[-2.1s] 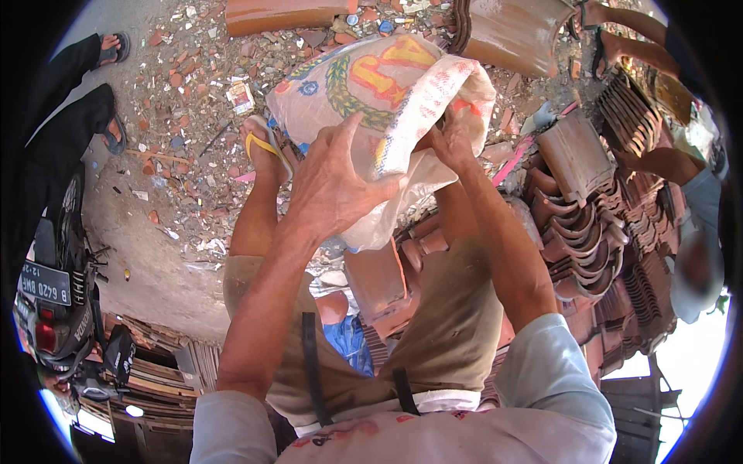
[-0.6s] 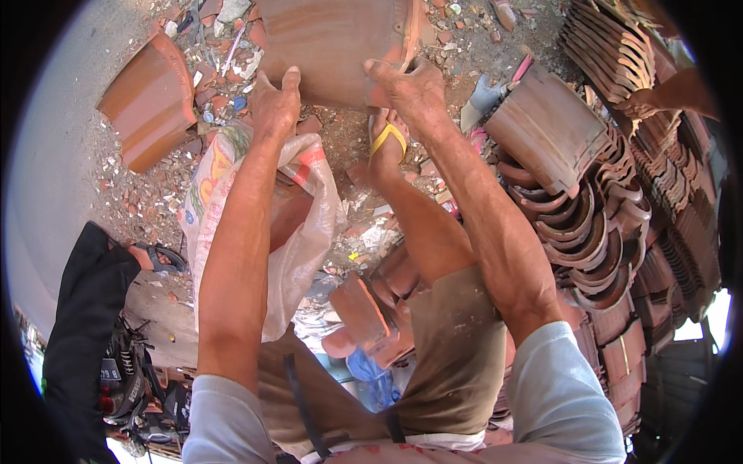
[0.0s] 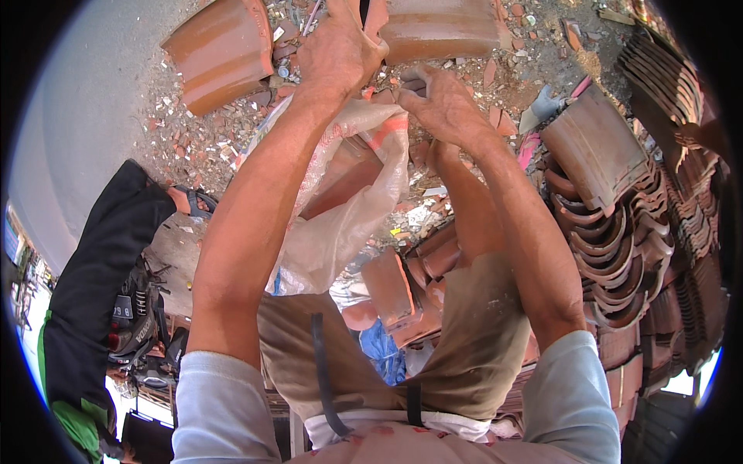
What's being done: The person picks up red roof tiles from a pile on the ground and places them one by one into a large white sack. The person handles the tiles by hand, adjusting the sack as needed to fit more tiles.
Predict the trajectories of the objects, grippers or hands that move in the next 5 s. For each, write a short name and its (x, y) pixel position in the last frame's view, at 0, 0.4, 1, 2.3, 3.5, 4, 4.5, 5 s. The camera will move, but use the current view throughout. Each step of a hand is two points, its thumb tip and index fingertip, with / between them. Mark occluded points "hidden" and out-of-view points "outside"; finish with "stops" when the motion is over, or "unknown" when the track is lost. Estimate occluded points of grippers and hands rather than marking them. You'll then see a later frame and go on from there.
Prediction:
white woven printed sack: (342, 197) (342, 191) (327, 326) (290, 184) (318, 183) (298, 205) (304, 204) (296, 202)
pair of red roof tiles: (369, 16) outside (368, 139) (372, 208) (322, 246) (296, 230) (266, 233) (275, 192)
left hand: (389, 39)/(338, 16) (367, 45)/(332, 22) (312, 259)/(238, 130) (347, 263)/(365, 259) (400, 300)/(403, 302) (382, 307)/(386, 308) (307, 146)/(306, 128) (322, 104)/(334, 87)
right hand: (400, 96)/(411, 78) (404, 133)/(418, 119) (525, 79)/(471, 63) (416, 133)/(446, 124) (380, 281)/(398, 240) (337, 227)/(359, 191) (315, 278)/(317, 246) (314, 234)/(331, 209)

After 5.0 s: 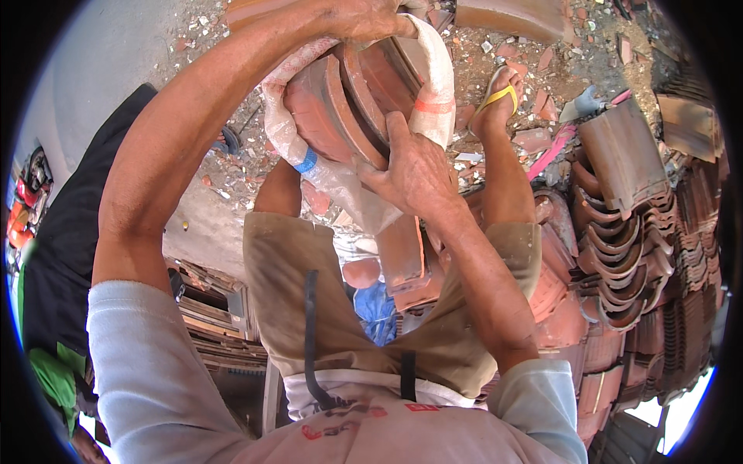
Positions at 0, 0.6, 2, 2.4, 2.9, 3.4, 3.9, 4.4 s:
white woven printed sack: (354, 128) (356, 168) (416, 120) (424, 108) (394, 113) (373, 118) (368, 114) (345, 111)
pair of red roof tiles: (348, 104) (365, 113) (422, 114) (405, 108) (357, 103) (342, 111) (377, 119) (316, 133)
left hand: (413, 33)/(424, 23) (441, 103)/(413, 88) (429, 105)/(454, 50) (441, 14)/outside (375, 3)/outside (425, 2)/outside (379, 62)/(357, 19) (278, 157)/(279, 146)
right hand: (368, 165)/(393, 141) (363, 152)/(384, 120) (510, 131)/(517, 127) (418, 52)/(433, 50) (365, 88)/(409, 64) (342, 133)/(387, 106) (398, 61)/(420, 36) (413, 57)/(422, 51)

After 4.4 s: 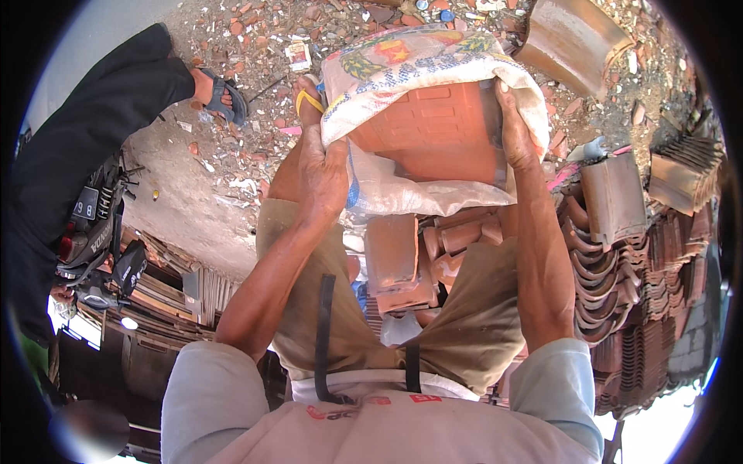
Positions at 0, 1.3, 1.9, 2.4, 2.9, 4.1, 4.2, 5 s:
white woven printed sack: (424, 110) (416, 132) (420, 123) (434, 133) (427, 123) (448, 127) (453, 124) (489, 146)
pair of red roof tiles: (435, 130) (460, 151) (504, 148) (504, 148) (461, 123) (460, 141) stops
red roof tile: (574, 46) (574, 46) (574, 46) (574, 46) (574, 46) (583, 61) (561, 50) (580, 17)
left hand: (339, 137)/(336, 125) (371, 212)/(370, 205) (356, 205)/(325, 172) (479, 26)/outside (486, 16)/(497, 10) (395, 127)/(399, 81) (399, 137)/(404, 89) (586, 57)/(557, 41)
right hand: (499, 83)/(491, 75) (494, 108)/(501, 98) (502, 120)/(523, 104) (541, 91)/(555, 84) (479, 78)/(488, 73) (581, 90)/(580, 94) (585, 86)/(586, 98) (546, 88)/(557, 81)

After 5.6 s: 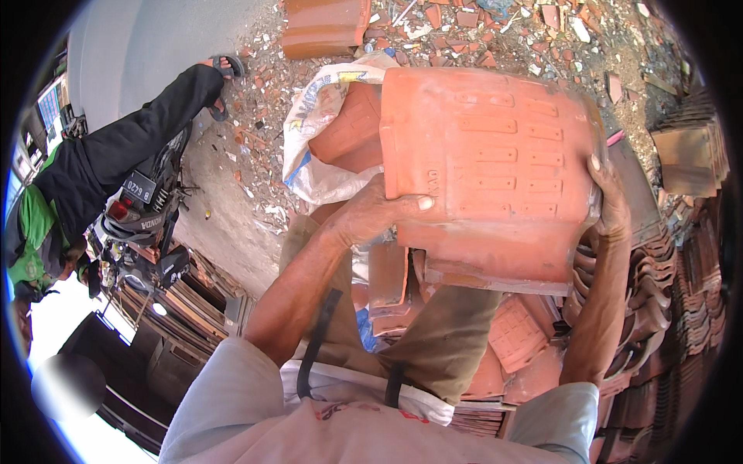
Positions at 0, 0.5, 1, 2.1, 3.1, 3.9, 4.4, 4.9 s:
white woven printed sack: (331, 133) (330, 127) (329, 111) (327, 179) (342, 137) (324, 138) (351, 144) (376, 133)
red roof tile: (490, 176) (399, 169) (362, 135) (352, 154) (365, 138) (341, 141) (351, 137) (355, 141)
left hand: (424, 205)/(427, 169) (307, 163)/(279, 150) (322, 173)/(332, 165) (346, 94)/(336, 60) (369, 69)/(366, 55) (257, 87)/(257, 86) (289, 120)/(279, 127) (348, 155)/(342, 126)
right hand: (590, 161)/(573, 143) (430, 161)/(446, 147) (392, 118)/(413, 117) (373, 159)/(386, 144) (382, 110)/(407, 91) (380, 119)/(415, 100) (375, 95)/(402, 81) (454, 139)/(468, 140)

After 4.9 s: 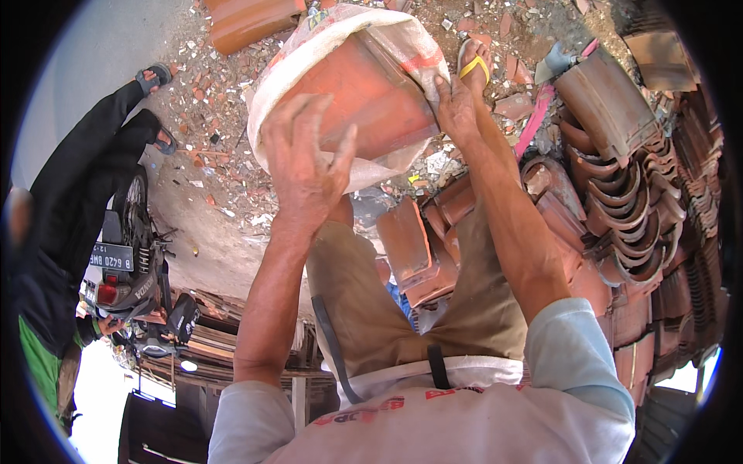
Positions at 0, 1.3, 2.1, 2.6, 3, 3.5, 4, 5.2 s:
white woven printed sack: (348, 99) (350, 92) (328, 97) (327, 112) (325, 110) (349, 126) (323, 108) (323, 108)
weathered red roof tile: hidden hidden hidden outside outside outside outside (423, 229)
left hand: (343, 129)/(328, 95) (275, 45)/(274, 40) (226, 141)/(227, 134) (396, 191)/(380, 152) (403, 209)/(399, 188) (427, 223)/(417, 193) (454, 165)/(431, 119) (354, 194)/(365, 184)
right hand: (440, 78)/(451, 76) (440, 154)/(443, 153) (401, 175)/(409, 166) (463, 154)/(468, 136) (514, 19)/(523, 20) outside outside (496, 218)/(495, 169)

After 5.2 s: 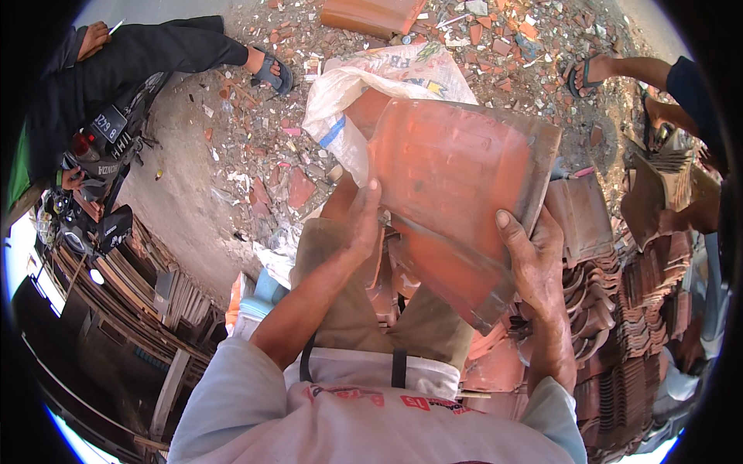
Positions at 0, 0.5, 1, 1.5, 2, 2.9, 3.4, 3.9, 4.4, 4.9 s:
white woven printed sack: (371, 99) (370, 119) (350, 147) (388, 135) (391, 112) (392, 124) (402, 118) (397, 95) (399, 97) (428, 119)
weathered red roof tile: (462, 197) (390, 172) (365, 140) (410, 140) (408, 130) (425, 120) (435, 118) (418, 95) (418, 137) (417, 118)
left hand: (373, 181)/(376, 183) (363, 185)/(358, 178) (331, 200)/(341, 191) (408, 60)/(396, 33) (447, 40)/(442, 36) (452, 49)/(458, 55) (453, 59)/(445, 49) (460, 143)/(474, 127) (447, 141)/(449, 118) (450, 128)/(460, 109)
right hand: (502, 212)/(503, 196) (451, 185)/(470, 169) (421, 169)/(438, 150) (389, 203)/(407, 191) (388, 179)/(402, 165) (438, 96)/(451, 105) (461, 140)/(477, 141) (467, 139)/(463, 141) (479, 133)/(480, 136) (498, 167)/(481, 161)

